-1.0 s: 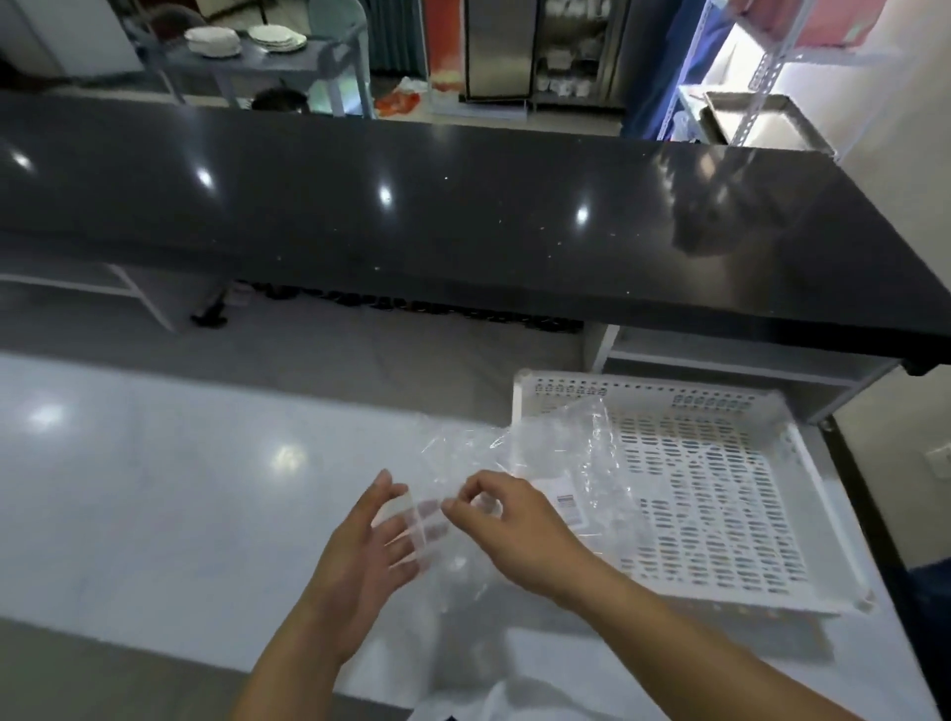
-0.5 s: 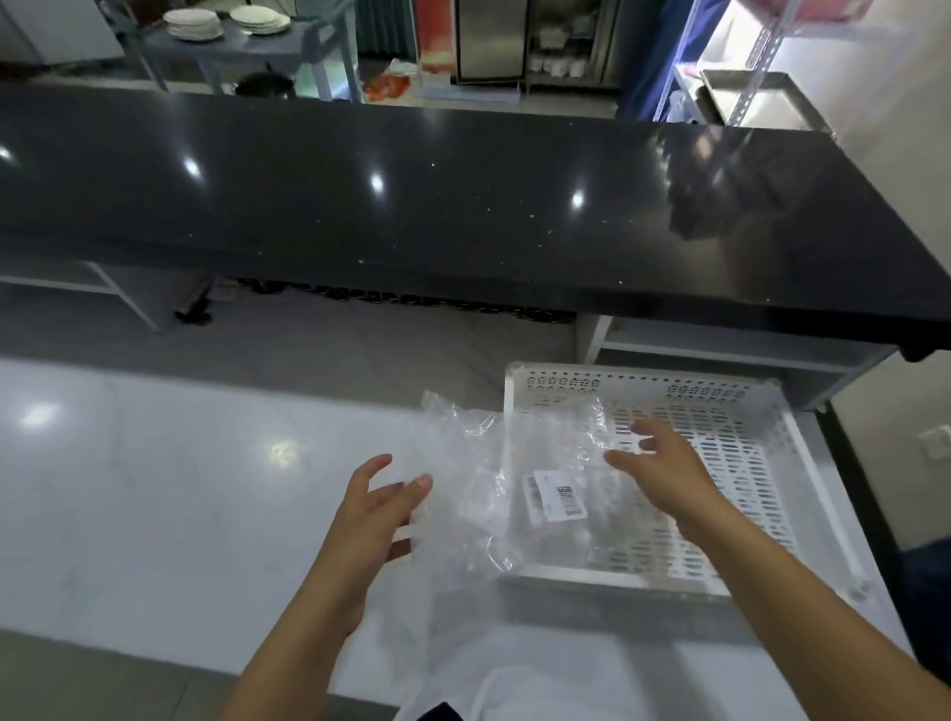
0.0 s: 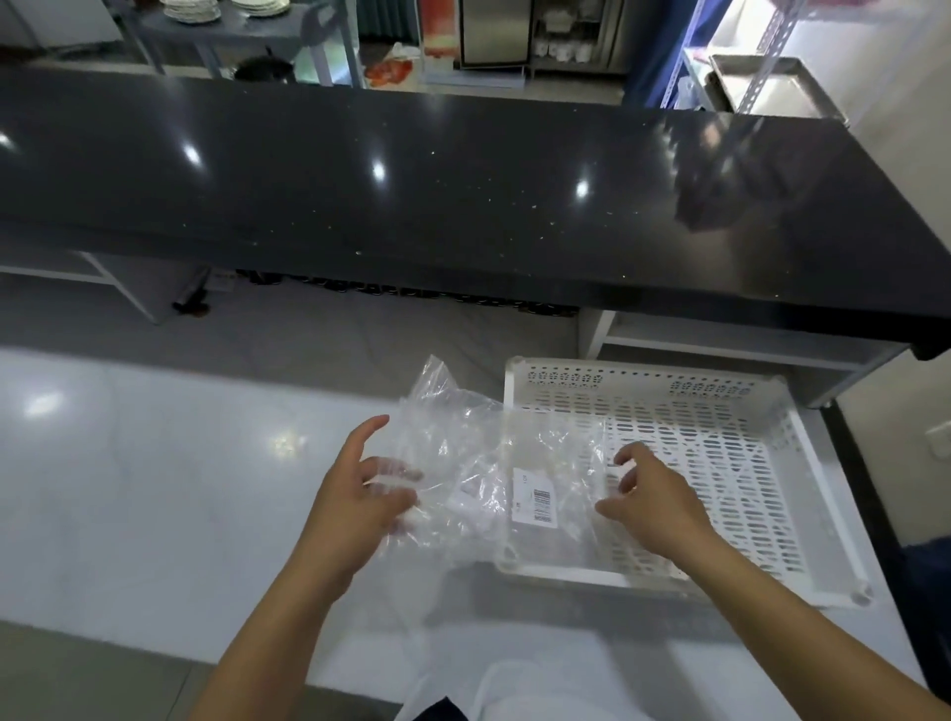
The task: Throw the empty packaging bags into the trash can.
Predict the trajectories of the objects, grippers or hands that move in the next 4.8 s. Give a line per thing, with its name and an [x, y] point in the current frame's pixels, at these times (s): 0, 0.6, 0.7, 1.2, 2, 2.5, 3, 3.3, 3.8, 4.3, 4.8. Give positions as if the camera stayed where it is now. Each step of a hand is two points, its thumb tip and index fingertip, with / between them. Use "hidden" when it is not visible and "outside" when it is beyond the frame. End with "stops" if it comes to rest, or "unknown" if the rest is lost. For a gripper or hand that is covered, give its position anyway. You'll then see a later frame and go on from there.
bunch of clear plastic packaging bags: [502, 476] [455, 387] [466, 383] [540, 454] [592, 467] [573, 586] [610, 720] outside outside outside outside
left hand: [412, 492]/[398, 414] [358, 334]/[392, 228] [342, 285]/[311, 180] [469, 470]/[476, 427] [475, 459]/[482, 434] [486, 553]/[484, 441] [554, 640]/[555, 636] outside outside outside outside
right hand: [597, 502]/[612, 462] [521, 381]/[506, 368] [528, 367]/[517, 366] [591, 441]/[580, 441] [682, 470]/[684, 462] [645, 546]/[641, 487] outside outside outside outside outside

